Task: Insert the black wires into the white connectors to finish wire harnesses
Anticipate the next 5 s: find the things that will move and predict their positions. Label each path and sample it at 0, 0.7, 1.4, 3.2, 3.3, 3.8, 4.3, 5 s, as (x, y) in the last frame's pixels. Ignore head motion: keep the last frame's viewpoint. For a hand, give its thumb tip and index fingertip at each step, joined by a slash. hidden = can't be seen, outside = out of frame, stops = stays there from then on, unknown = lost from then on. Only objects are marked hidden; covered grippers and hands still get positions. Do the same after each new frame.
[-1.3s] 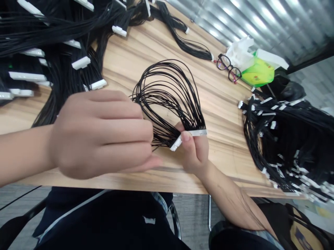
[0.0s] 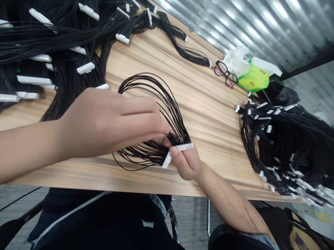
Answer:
black wire harness with white connectors: (161, 119) (162, 119) (164, 114) (163, 112) (162, 113) (165, 114) (165, 115) (163, 110)
left hand: (155, 128)/(161, 126) (153, 140)/(162, 137) (152, 140)/(160, 142) (152, 126)/(162, 128) (149, 133)/(159, 136) (147, 138)/(165, 141) (143, 133)/(164, 139) (161, 172)/(127, 163)
right hand: (168, 151)/(162, 156) (170, 148)/(164, 152) (172, 141)/(167, 148) (174, 143)/(168, 153) (174, 142)/(168, 152) (178, 142)/(169, 152) (177, 140)/(168, 146) (182, 136)/(170, 140)

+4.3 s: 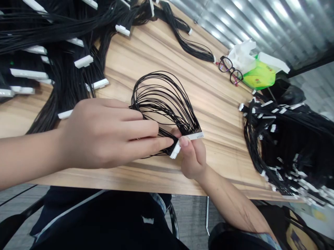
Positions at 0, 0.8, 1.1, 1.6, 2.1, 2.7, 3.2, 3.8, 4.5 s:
black wire harness with white connectors: (167, 112) (166, 108) (171, 106) (169, 108) (162, 107) (169, 112) (169, 113) (164, 114) (161, 116)
left hand: (144, 131)/(166, 137) (164, 174)/(128, 162) (160, 114)/(151, 111) (155, 114)/(150, 110) unknown
right hand: (179, 139)/(170, 145) (184, 134)/(172, 138) (184, 134)/(173, 140) (177, 140)/(170, 146) (176, 140)/(168, 148) (179, 139)/(170, 150) (180, 139)/(173, 154) (171, 144)/(164, 155) (175, 139)/(168, 146)

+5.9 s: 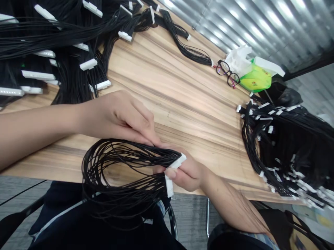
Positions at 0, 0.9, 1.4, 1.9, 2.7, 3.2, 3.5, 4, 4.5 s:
black wire harness with white connectors: (130, 177) (164, 125) (167, 117) (164, 113) (163, 113) (158, 113) (156, 108) (156, 109) (160, 114)
left hand: (152, 144)/(162, 148) (158, 118)/(160, 114) (161, 130)/(156, 128) unknown
right hand: (165, 177)/(163, 182) (179, 139)/(169, 146) (175, 138)/(164, 143) (173, 137)/(166, 140) (167, 137)/(162, 147) (165, 139)/(159, 148) (171, 130)/(169, 146) (170, 128)/(166, 146) unknown

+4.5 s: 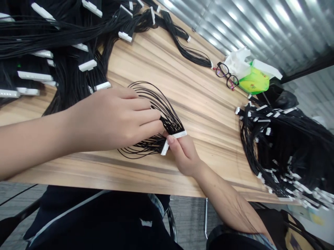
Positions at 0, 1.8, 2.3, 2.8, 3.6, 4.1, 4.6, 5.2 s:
black wire harness with white connectors: hidden hidden hidden hidden (223, 36) (179, 93) (181, 91) (175, 91)
left hand: (161, 118)/(152, 129) outside unknown

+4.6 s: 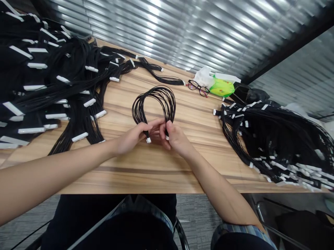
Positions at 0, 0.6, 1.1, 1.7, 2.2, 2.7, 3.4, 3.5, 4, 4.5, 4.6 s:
black wire harness with white connectors: (154, 108) (149, 109) (133, 106) (143, 112) (138, 107) (148, 108) (160, 104) (163, 100) (171, 95) (162, 101) (158, 103)
left hand: (156, 124)/(168, 131) (164, 125)/(162, 139) unknown
right hand: (163, 119)/(159, 139) (149, 133)/(151, 142) (147, 133)/(143, 139) (151, 131)/(146, 138) (148, 134)/(148, 139) (155, 129)/(149, 139) (166, 124)/(160, 134) (170, 121)/(165, 131) (172, 120)/(167, 129) (166, 123)/(161, 133) (162, 124)/(158, 135)

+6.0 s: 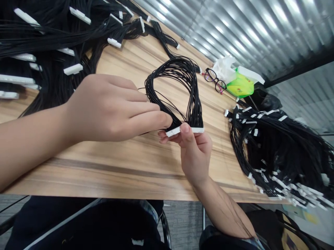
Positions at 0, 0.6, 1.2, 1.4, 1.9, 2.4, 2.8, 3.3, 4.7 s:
black wire harness with white connectors: (176, 94) (172, 105) (190, 86) (183, 90) (182, 95) (179, 96) (181, 78) (233, 76) (206, 84)
left hand: (178, 121)/(155, 121) (167, 121)/(149, 118) (160, 125)/(159, 129) (161, 114)/(159, 116) (139, 124)/(163, 127) (168, 123)/(153, 126) (156, 163)/(133, 145) (158, 120)/(165, 121) (137, 135)/(167, 123)
right hand: (182, 121)/(169, 134) (179, 121)/(166, 133) (192, 117)/(180, 126) (184, 131)/(174, 132) (189, 128)/(176, 138) (182, 131)/(172, 132) (193, 121)/(181, 128) (235, 107)/(215, 119) (208, 116)/(194, 125)

